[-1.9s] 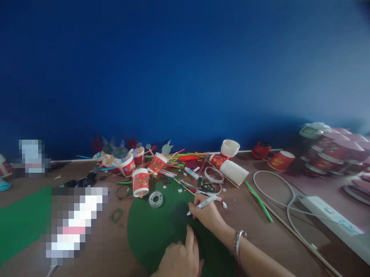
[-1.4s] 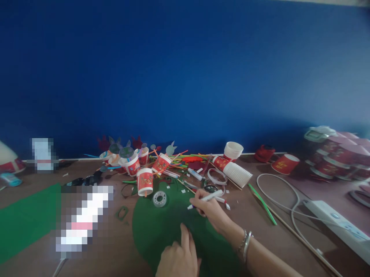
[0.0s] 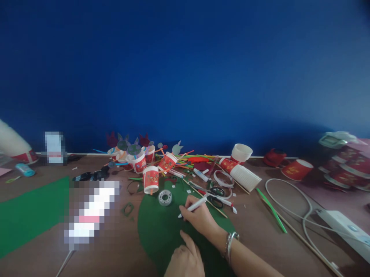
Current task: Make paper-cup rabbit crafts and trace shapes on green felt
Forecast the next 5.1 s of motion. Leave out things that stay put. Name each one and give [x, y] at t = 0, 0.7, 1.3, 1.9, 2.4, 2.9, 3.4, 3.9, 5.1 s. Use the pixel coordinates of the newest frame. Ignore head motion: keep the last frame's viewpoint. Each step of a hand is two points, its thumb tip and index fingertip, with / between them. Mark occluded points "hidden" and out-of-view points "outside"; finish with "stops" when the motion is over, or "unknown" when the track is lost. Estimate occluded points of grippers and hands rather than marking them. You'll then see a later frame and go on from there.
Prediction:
white marker pen: [194, 206] [195, 205] [196, 206] [195, 206] [195, 205] [195, 206] [206, 197] [202, 201] [201, 201]
left hand: [190, 247]/[184, 234] [190, 251]/[187, 236] [189, 251]/[186, 236] [190, 250]/[185, 235] [190, 249]/[184, 236] [190, 250]/[184, 235] [193, 257]/[187, 235] stops
right hand: [182, 207]/[187, 212] [184, 206]/[189, 211] [185, 208]/[190, 212] [184, 207]/[189, 211] [183, 207]/[189, 211] [183, 207]/[188, 211] [193, 193]/[199, 201] [191, 199]/[196, 205] [190, 200]/[196, 205]

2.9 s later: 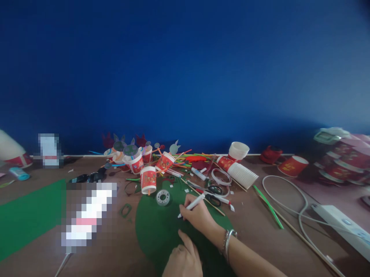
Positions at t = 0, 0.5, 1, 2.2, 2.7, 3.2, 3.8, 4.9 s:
white marker pen: [193, 205] [204, 196] [200, 200] [199, 200] [199, 200] [199, 198] [206, 194] [204, 196]
right hand: [180, 207]/[186, 211] [190, 193]/[196, 200] [188, 198]/[194, 204] [188, 200]/[193, 204] [187, 200]/[193, 204] [187, 198]/[193, 203] [193, 193]/[198, 199] [194, 196]/[198, 201]

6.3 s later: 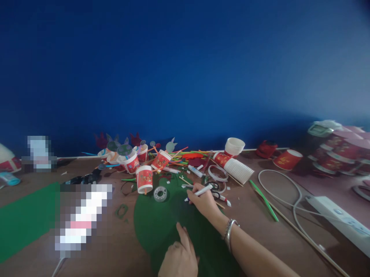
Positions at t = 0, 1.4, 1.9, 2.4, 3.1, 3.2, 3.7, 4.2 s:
white marker pen: [199, 193] [192, 195] [192, 195] [195, 200] [192, 204] stops
left hand: [187, 251]/[183, 228] [186, 243]/[181, 220] [187, 242]/[182, 223] [185, 243]/[182, 227] stops
right hand: [189, 191]/[194, 198] [180, 193]/[184, 196] [180, 193]/[184, 197] [182, 198]/[188, 204] [181, 205]/[185, 208] [181, 205]/[184, 208] [181, 204]/[184, 207] [184, 202]/[187, 205]

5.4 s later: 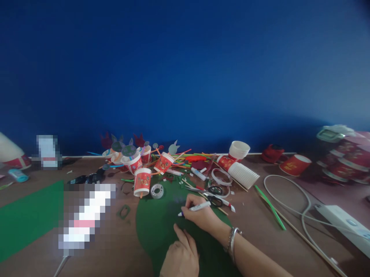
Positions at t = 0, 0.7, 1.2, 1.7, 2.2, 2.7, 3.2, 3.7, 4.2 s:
white marker pen: [195, 209] [203, 202] [200, 202] stops
right hand: [185, 209]/[189, 212] [189, 199]/[193, 204] [187, 201]/[193, 207] [187, 201]/[193, 208] [190, 199]/[196, 205] [190, 202]/[196, 207] [188, 202]/[193, 207] [189, 197]/[194, 201] [187, 200]/[193, 204]

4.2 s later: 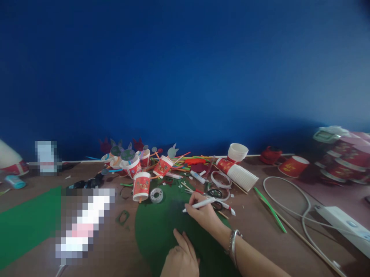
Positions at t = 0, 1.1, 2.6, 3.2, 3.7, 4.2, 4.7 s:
white marker pen: [199, 205] [194, 210] [194, 210] [195, 209] [202, 201] [199, 204] [199, 204]
right hand: [187, 204]/[193, 208] [182, 212]/[187, 215] [182, 212]/[187, 215] [183, 210]/[189, 214] [189, 201]/[195, 207] [189, 205]/[194, 209] [189, 206]/[194, 210]

